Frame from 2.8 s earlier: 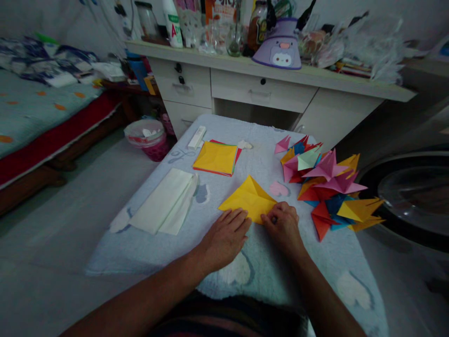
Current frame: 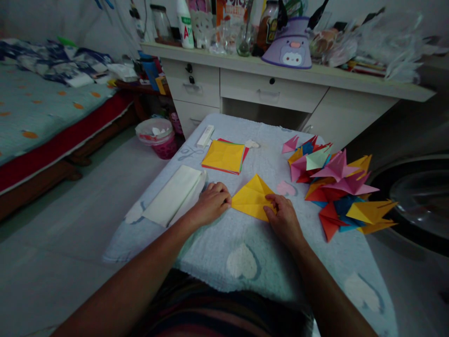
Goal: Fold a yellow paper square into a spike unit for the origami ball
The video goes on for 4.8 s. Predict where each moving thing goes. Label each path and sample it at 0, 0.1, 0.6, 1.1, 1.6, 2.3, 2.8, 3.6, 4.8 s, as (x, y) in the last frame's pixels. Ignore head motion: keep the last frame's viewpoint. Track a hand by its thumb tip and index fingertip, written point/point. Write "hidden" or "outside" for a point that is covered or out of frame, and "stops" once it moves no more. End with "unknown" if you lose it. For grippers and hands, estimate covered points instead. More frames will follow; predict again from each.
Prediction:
left hand: (228, 204)/(229, 206) (228, 204)/(229, 206) (226, 202)/(228, 206) (226, 202)/(229, 204) (226, 202)/(229, 204) (218, 201)/(230, 198) (223, 208)/(232, 204) (223, 202)/(225, 204) (238, 222)/(240, 213)
right hand: (267, 207)/(265, 198) (268, 206)/(266, 199) (268, 207)/(266, 200) (249, 220)/(239, 211) (234, 232)/(230, 214) (233, 233)/(230, 213) (233, 234)/(230, 213) (233, 235)/(230, 213) (241, 235)/(237, 217)

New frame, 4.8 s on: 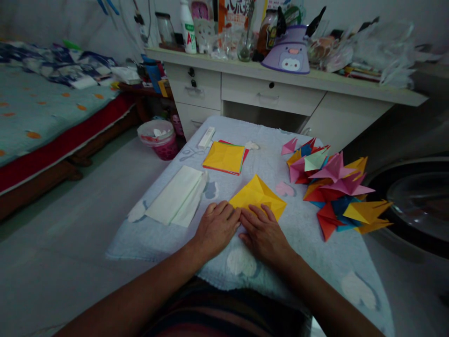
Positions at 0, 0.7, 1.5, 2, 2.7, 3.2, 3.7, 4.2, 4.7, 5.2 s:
left hand: (238, 221)/(240, 213) (240, 226)/(244, 213) (244, 231)/(249, 218) (246, 234)/(249, 217) (246, 234)/(251, 217) (243, 232)/(245, 216) (232, 224)/(229, 214) (238, 222)/(243, 207) (258, 222)/(264, 223) (239, 216)/(245, 218)
right hand: (241, 234)/(237, 216) (248, 234)/(248, 217) (256, 233)/(254, 218) (271, 238)/(269, 224) (275, 219)/(272, 213) (266, 233)/(261, 221) (273, 236)/(270, 225) (274, 220)/(277, 210) (271, 222)/(267, 215) (285, 218)/(279, 214)

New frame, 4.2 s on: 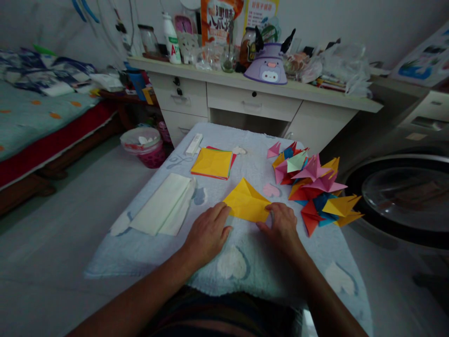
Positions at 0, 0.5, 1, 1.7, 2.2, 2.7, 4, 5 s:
left hand: (227, 226)/(232, 211) (246, 224)/(252, 225) (228, 220)/(233, 222) (224, 221)/(224, 224) (222, 221)/(223, 223) (220, 221)/(222, 222) (219, 218)/(220, 219) (219, 216)/(219, 219)
right hand: (262, 221)/(265, 212) (259, 223)/(255, 216) (272, 218)/(266, 215) (255, 231)/(246, 223) (257, 230)/(250, 226) (257, 222)/(255, 226) (256, 217)/(261, 223) (256, 215)/(259, 221)

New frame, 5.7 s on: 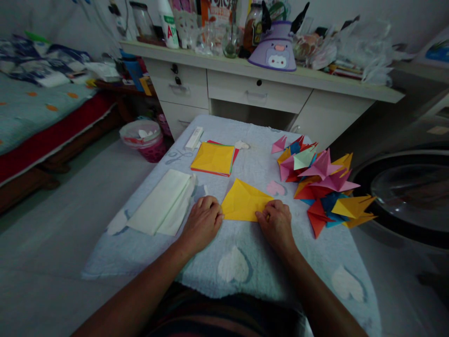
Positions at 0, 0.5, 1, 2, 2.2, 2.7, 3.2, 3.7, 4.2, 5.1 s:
left hand: (220, 215)/(220, 217) (220, 215)/(220, 217) (221, 215)/(221, 217) (209, 213)/(216, 209) (207, 215)/(218, 209) (228, 232)/(233, 223) (234, 239)/(238, 220) (233, 238)/(237, 221) (232, 238)/(237, 221) (248, 228)/(254, 231)
right hand: (258, 212)/(263, 220) (259, 211)/(259, 206) (241, 215)/(246, 214) (231, 214)/(245, 207) (230, 214)/(246, 207) (236, 214)/(246, 207) (252, 216)/(262, 202) (265, 217)/(274, 198) (271, 217)/(273, 204) (264, 225)/(263, 209)

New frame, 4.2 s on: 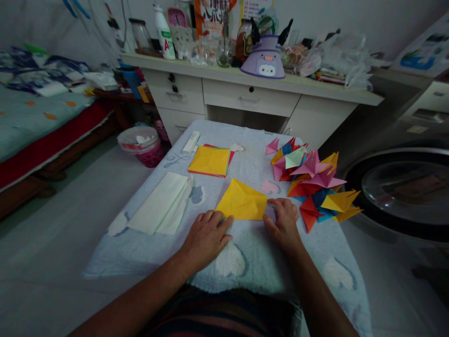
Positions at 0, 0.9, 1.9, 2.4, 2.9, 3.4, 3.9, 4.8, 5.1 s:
left hand: (229, 236)/(234, 220) (243, 225)/(249, 228) (219, 219)/(226, 215) (220, 216)/(222, 217) (220, 214)/(221, 215) (220, 213)/(220, 214) (219, 212)/(219, 214) (212, 217)/(217, 214) (212, 217)/(217, 214)
right hand: (266, 215)/(268, 202) (259, 222)/(258, 207) (258, 225)/(247, 223) (256, 219)/(258, 223) (255, 215)/(260, 222) (256, 215)/(260, 221) (256, 214)/(260, 220) (254, 216)/(258, 213) (254, 217)/(260, 222)

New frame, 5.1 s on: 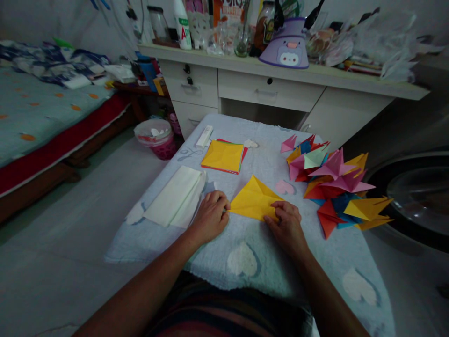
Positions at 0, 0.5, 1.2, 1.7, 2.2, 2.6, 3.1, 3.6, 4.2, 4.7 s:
left hand: (224, 213)/(229, 211) (226, 209)/(229, 211) (241, 230)/(247, 226) (246, 244)/(249, 224) (244, 244)/(246, 221) (244, 245)/(242, 220) (243, 245)/(238, 218) (254, 244)/(257, 223) (256, 246)/(256, 218) (257, 245)/(257, 219)
right hand: (267, 216)/(273, 223) (267, 216)/(271, 221) (266, 216)/(270, 216) (267, 215)/(269, 215) (267, 215)/(269, 216) (266, 216)/(270, 217) (267, 216)/(270, 217) (267, 215)/(270, 217) (273, 214)/(275, 220) (269, 217)/(262, 215)

